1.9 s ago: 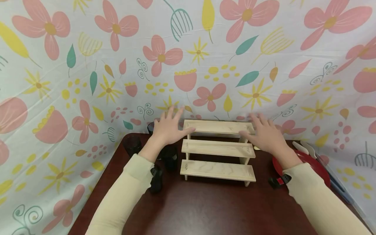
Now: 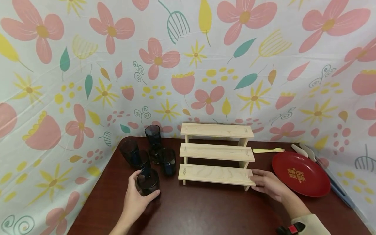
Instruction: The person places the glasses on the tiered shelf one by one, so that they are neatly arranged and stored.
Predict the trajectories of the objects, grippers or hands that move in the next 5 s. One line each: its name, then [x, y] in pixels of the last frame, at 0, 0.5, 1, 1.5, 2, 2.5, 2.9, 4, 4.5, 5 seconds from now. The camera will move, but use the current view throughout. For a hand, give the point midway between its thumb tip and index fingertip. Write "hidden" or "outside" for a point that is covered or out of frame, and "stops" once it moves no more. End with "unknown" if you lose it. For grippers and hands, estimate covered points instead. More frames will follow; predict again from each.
blue-gray tall glass: [149, 184] [148, 184] [151, 180] [167, 160] [202, 133] [232, 122] [241, 118] stops
left hand: [155, 179] [156, 181] [159, 178] [176, 158] [209, 130] [239, 118] [248, 113] [233, 122] [201, 138] [176, 151]

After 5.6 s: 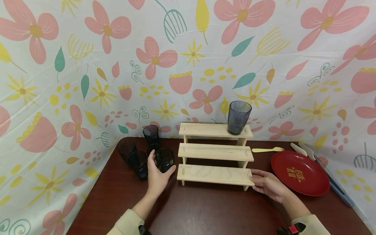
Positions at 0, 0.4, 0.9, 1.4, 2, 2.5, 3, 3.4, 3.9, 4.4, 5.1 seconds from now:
blue-gray tall glass: [165, 160] [165, 160] [166, 161] [167, 156] [180, 134] [194, 118] [200, 116] stops
left hand: [170, 157] [172, 158] [173, 159] [174, 153] [185, 128] [200, 112] [206, 111] [205, 115] [195, 126] [166, 145] [144, 163]

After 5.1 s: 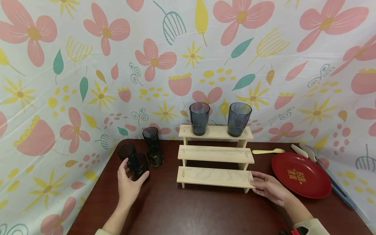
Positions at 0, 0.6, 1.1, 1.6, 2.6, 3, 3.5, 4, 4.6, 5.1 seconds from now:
smoky glass with blue base: [139, 166] [139, 166] [138, 166] [139, 166] [182, 153] [212, 149] [234, 144] [238, 144] stops
left hand: [143, 165] [144, 166] [144, 166] [144, 164] [188, 151] [218, 146] [239, 141] [244, 140] [238, 144] [207, 151]

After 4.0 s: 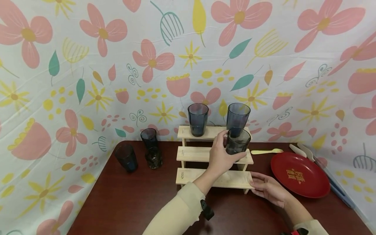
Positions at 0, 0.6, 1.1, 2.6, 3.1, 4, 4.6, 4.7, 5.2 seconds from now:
smoky glass with blue base: [126, 158] [126, 158] [126, 158] [126, 158] [126, 158] [135, 152] [163, 147] [168, 147] [190, 147]
left hand: [243, 141] [237, 144] [206, 152] [129, 153] [131, 154] [140, 149] [168, 144] [173, 144] [196, 143]

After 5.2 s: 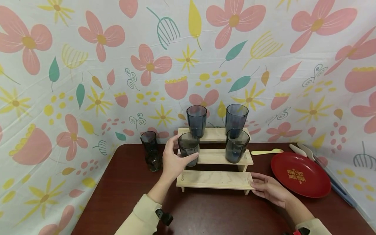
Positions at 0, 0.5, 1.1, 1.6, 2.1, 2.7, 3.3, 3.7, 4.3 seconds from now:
smoky glass with blue base: [189, 149] [197, 147] stops
left hand: [195, 144] [203, 142] [200, 144] [181, 148] [160, 152] [159, 155] [160, 157] [160, 158] [162, 160]

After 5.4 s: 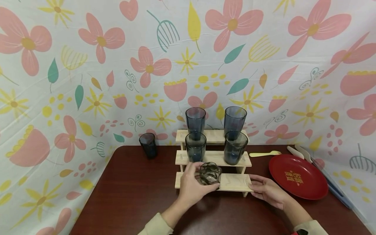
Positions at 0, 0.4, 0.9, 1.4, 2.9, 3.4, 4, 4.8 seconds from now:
short wavy olive glass: [210, 175] [227, 176] [233, 179] stops
dark smoky glass: [149, 145] [149, 145] [149, 145] [149, 145] [148, 144] [148, 143] [146, 146] [156, 156]
left hand: [218, 174] [236, 175] [242, 177] [239, 177] [152, 143] [153, 142] [153, 145] [161, 154]

